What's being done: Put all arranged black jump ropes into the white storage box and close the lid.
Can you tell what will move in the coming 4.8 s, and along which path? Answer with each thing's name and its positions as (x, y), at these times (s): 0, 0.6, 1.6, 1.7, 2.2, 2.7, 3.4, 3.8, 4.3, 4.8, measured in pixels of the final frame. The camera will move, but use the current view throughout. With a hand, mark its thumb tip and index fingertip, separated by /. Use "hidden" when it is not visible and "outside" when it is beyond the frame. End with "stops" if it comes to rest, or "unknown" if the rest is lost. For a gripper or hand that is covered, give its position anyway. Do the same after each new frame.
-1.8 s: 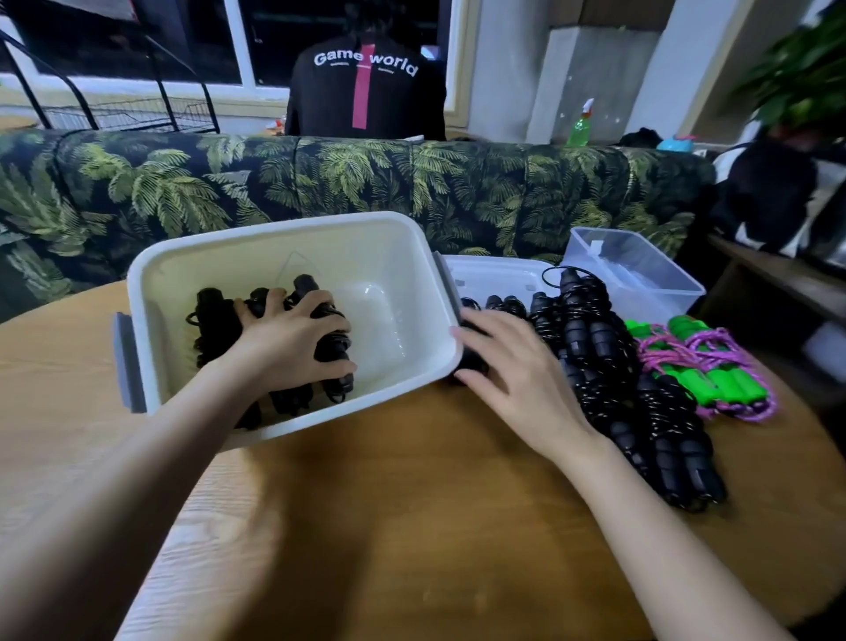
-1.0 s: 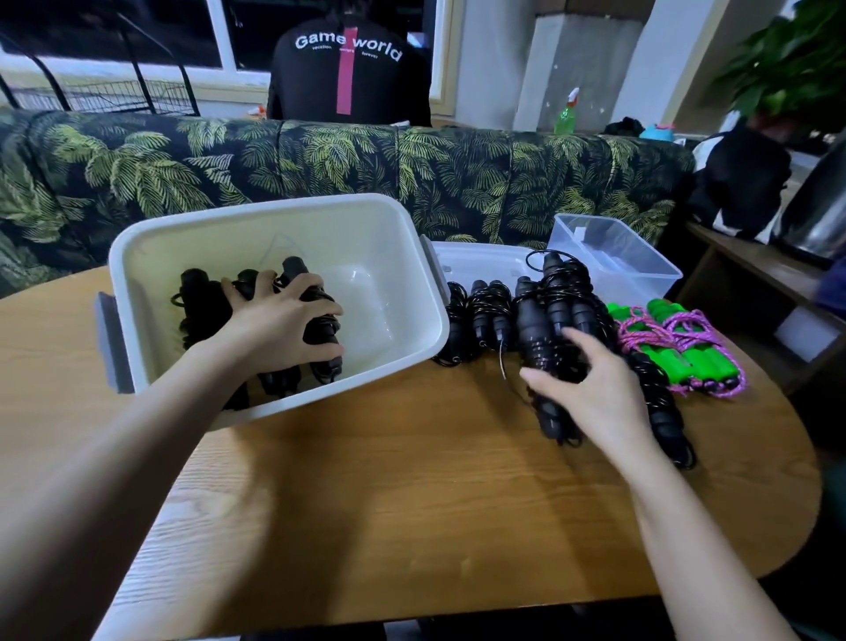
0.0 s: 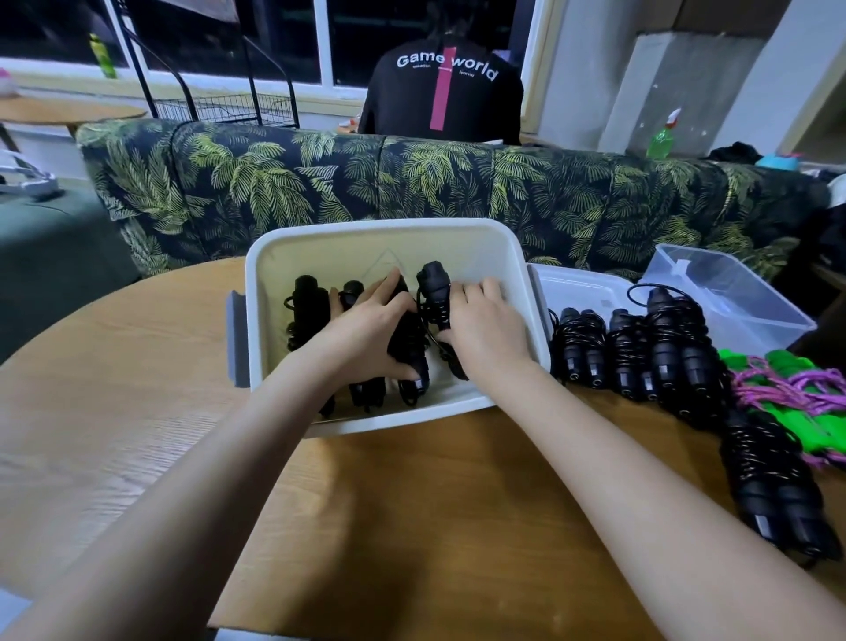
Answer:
white storage box: (390, 324) (394, 320) (392, 322) (391, 326) (344, 316) (322, 314) (319, 314) (322, 313) (321, 310) (323, 306)
black jump rope: (440, 315) (474, 342) (453, 339) (449, 339) (430, 331) (411, 325) (402, 324) (401, 326) (393, 335) (387, 333)
black jump rope: (567, 344) (567, 344) (567, 344) (567, 344) (567, 344) (532, 342) (540, 333) (493, 256) (411, 286) (414, 292)
left hand: (416, 378)/(408, 312) (444, 333)/(466, 306) (467, 381)/(459, 339) (458, 382)/(451, 341) (440, 367)/(440, 327) (423, 364)/(423, 323) (413, 361)/(419, 323) (414, 361)/(420, 324) (405, 363)/(415, 331) (410, 298)/(384, 308)
right hand: (432, 324)/(455, 282) (488, 404)/(499, 383) (498, 397)/(530, 381) (497, 402)/(530, 386) (505, 395)/(490, 348) (500, 327)/(532, 303) (534, 320)/(550, 308) (489, 271)/(508, 217) (427, 314)/(423, 267) (441, 368)/(444, 345)

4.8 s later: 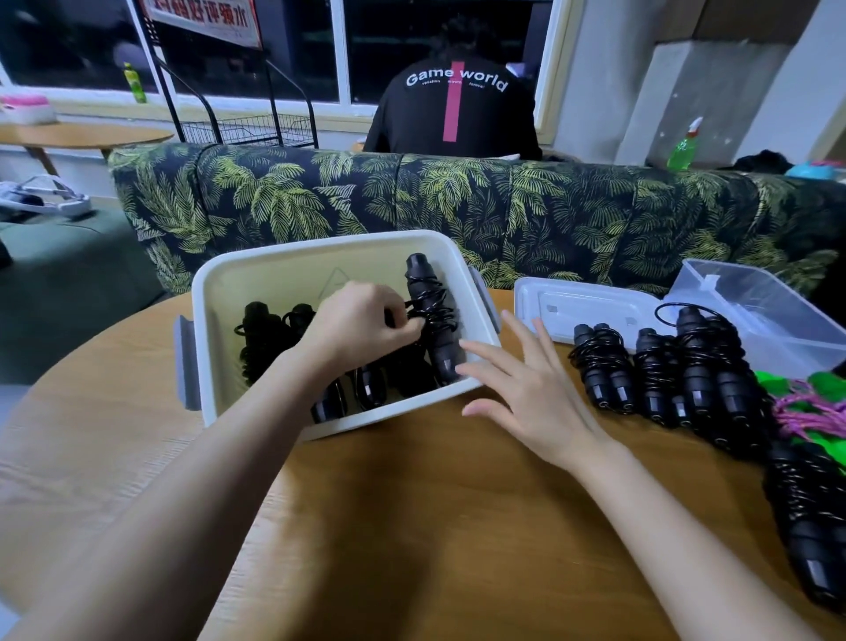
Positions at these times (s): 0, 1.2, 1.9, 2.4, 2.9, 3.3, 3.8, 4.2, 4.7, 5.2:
white storage box: (341, 330) (348, 331) (391, 349) (449, 333) (447, 332) (448, 333) (453, 336) (472, 336) (481, 339) (481, 343)
black jump rope: (406, 359) (419, 381) (505, 341) stops
black jump rope: (434, 317) (448, 340) (548, 333) stops
black jump rope: (603, 366) (603, 366) (603, 366) (603, 366) (603, 355) (600, 388) (654, 414) (488, 302) (382, 338) (375, 325)
left hand: (429, 322)/(402, 332) (460, 360)/(446, 273) (384, 349)/(357, 282) (375, 361)/(335, 292) (376, 350)/(334, 283) (381, 349)/(335, 281) (395, 352)/(339, 286) (396, 344)/(328, 289) (405, 359)/(340, 296) (422, 362)/(415, 316)
right hand: (462, 395)/(464, 369) (461, 395)/(462, 397) (510, 412)/(513, 416) (637, 375)/(641, 337) (567, 364)/(605, 333) (579, 412)/(606, 362) (629, 408)/(678, 377) (473, 323)/(509, 277) (386, 357)/(404, 328) (460, 365)/(447, 368)

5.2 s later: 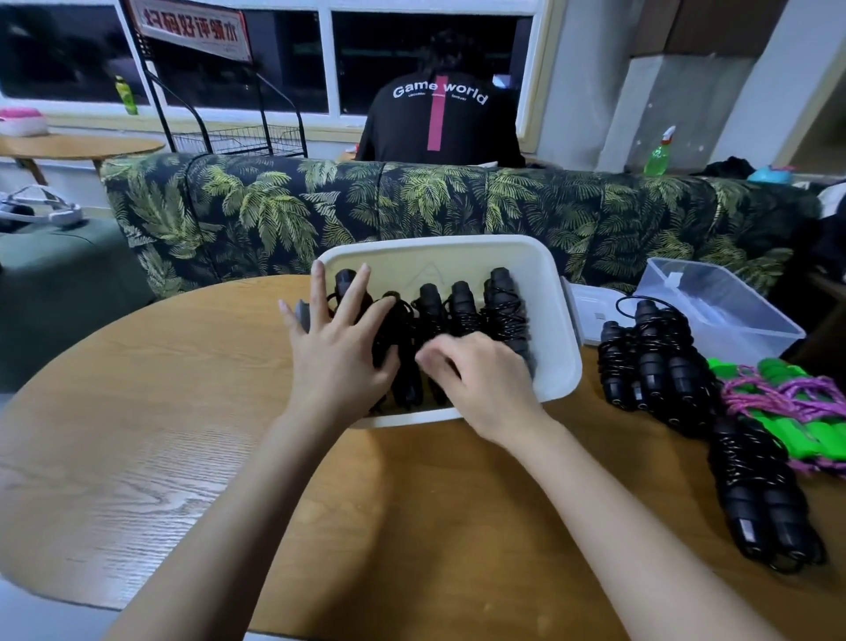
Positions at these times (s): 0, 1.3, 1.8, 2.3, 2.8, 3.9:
white storage box: (447, 330) (493, 321) (498, 322) (513, 324) (513, 326) (499, 314)
black jump rope: (352, 317) (416, 300) (416, 307) (422, 310) (421, 316) (408, 301)
black jump rope: (665, 352) (662, 337) (659, 275) (481, 320) (485, 327) (472, 313)
left hand: (394, 350)/(389, 309) (451, 336)/(445, 298) (465, 327)/(450, 284) (465, 300)/(436, 251) (470, 312)/(446, 261) (491, 333)/(485, 289)
right hand: (422, 346)/(417, 355) (632, 344)/(685, 322) (652, 282)/(654, 263) (474, 325)/(485, 299) (476, 343)/(499, 304) (541, 376)/(549, 381)

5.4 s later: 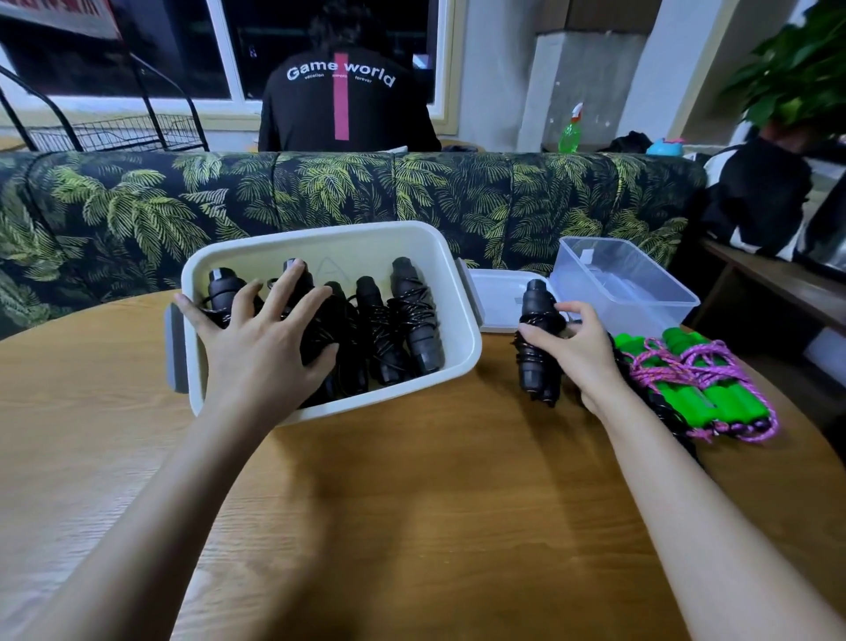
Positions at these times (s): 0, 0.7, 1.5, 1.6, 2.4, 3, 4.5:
white storage box: (330, 321) (339, 320) (335, 320) (335, 320) (390, 320) (382, 323) (387, 327)
black jump rope: (229, 315) (217, 321) (213, 332) (290, 335) stops
black jump rope: (304, 317) (302, 318) (297, 311) (299, 311) (355, 306) (354, 302) (353, 311)
black jump rope: (538, 340) (339, 319) (345, 325) (352, 321) (414, 325) (423, 320) (413, 325)
black jump rope: (621, 370) (621, 370) (621, 370) (621, 370) (621, 370) (592, 364) (459, 312)
left hand: (333, 344)/(321, 294) (328, 355)/(322, 281) (358, 324)/(341, 272) (380, 330)/(374, 276) (431, 330)/(413, 300) (436, 331)/(421, 297) (436, 346)/(418, 273)
right hand: (519, 327)/(550, 306) (332, 314)/(363, 265) (380, 316)/(375, 283) (384, 312)/(382, 280) (456, 386)/(497, 387) (572, 346)/(610, 332) (448, 323)/(472, 283)

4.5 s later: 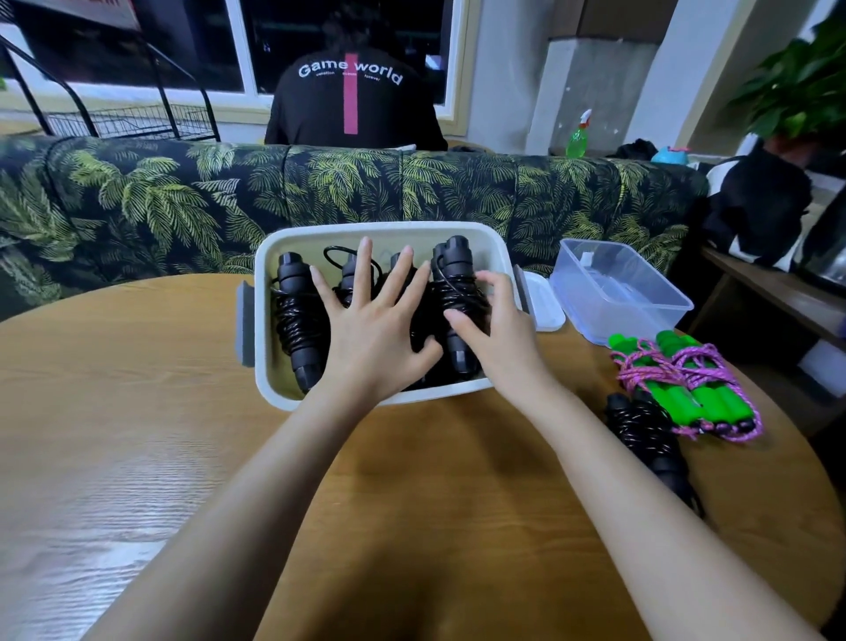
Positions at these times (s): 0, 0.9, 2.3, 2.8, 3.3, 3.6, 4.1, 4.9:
white storage box: (389, 315) (390, 311) (374, 311) (376, 313) (381, 314) (382, 315) (378, 316) (350, 355)
black jump rope: (299, 320) (299, 320) (299, 320) (299, 320) (299, 320) (299, 320) (299, 320) (303, 368)
black jump rope: (357, 297) (359, 309) (340, 312) (341, 313) (341, 316) (341, 315) (340, 283) hidden
black jump rope: (412, 311) (409, 290) (389, 295) (390, 290) (392, 290) (391, 288) (387, 273) hidden
black jump rope: (457, 301) (464, 308) (434, 308) (435, 310) (437, 311) (433, 304) (419, 284) (410, 297)
black jump rope: (650, 443) (650, 443) (632, 443) (619, 383) (491, 284) (474, 283) (458, 270) (421, 269)
left hand: (434, 334)/(421, 265) (465, 316)/(455, 254) (448, 337)/(440, 304) (449, 338)/(441, 303) (455, 344)/(444, 271) (454, 350)/(433, 272) (433, 313)/(428, 259) (339, 306)/(351, 263)
right hand: (447, 313)/(471, 276) (493, 377)/(504, 379) (584, 447)/(641, 398) (605, 366)/(610, 347) (476, 288)/(505, 246) (463, 283)/(463, 239) (440, 297)/(457, 246) (373, 314)/(382, 269)

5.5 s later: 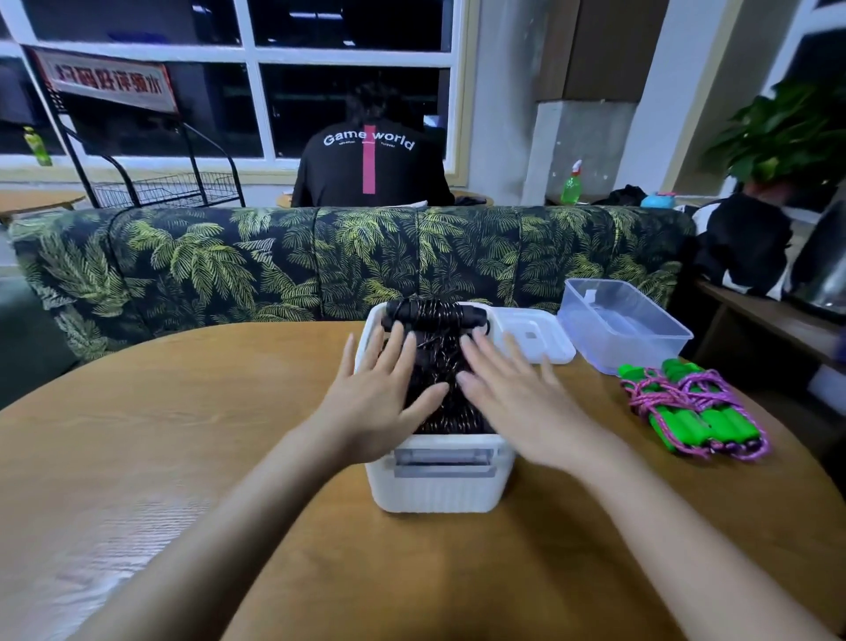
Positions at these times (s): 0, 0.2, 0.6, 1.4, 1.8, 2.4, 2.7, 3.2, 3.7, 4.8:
white storage box: (436, 410) (436, 410) (436, 410) (436, 410) (436, 410) (435, 405) (384, 371) stops
white box lid: (533, 334) (533, 334) (533, 334) (533, 334) (533, 334) (533, 334) (533, 334) (502, 330) (486, 268) (387, 326)
black jump rope: (436, 349) (436, 349) (436, 349) (433, 345) (431, 344) (383, 312) (383, 312) (383, 312) (383, 312) hidden
black jump rope: (435, 316) (435, 316) (435, 316) (430, 311) (429, 322) (374, 293) (374, 293) (374, 293) (374, 293) hidden
left hand: (444, 386)/(411, 326) (442, 388)/(408, 341) (445, 396)/(413, 350) (426, 317)/(402, 285) (415, 321)/(401, 322) (417, 359)/(405, 327) (359, 330)/(350, 307) (354, 327)/(342, 307) (362, 333)/(345, 312) (399, 389)/(410, 340)
right hand: (462, 376)/(464, 334) (447, 396)/(447, 357) (445, 397)/(445, 359) (430, 320)/(450, 288) (438, 320)/(443, 311) (440, 362)/(468, 321) (428, 300)/(431, 287) (481, 368)/(478, 357) (491, 305)/(500, 312) (440, 322)/(458, 283)

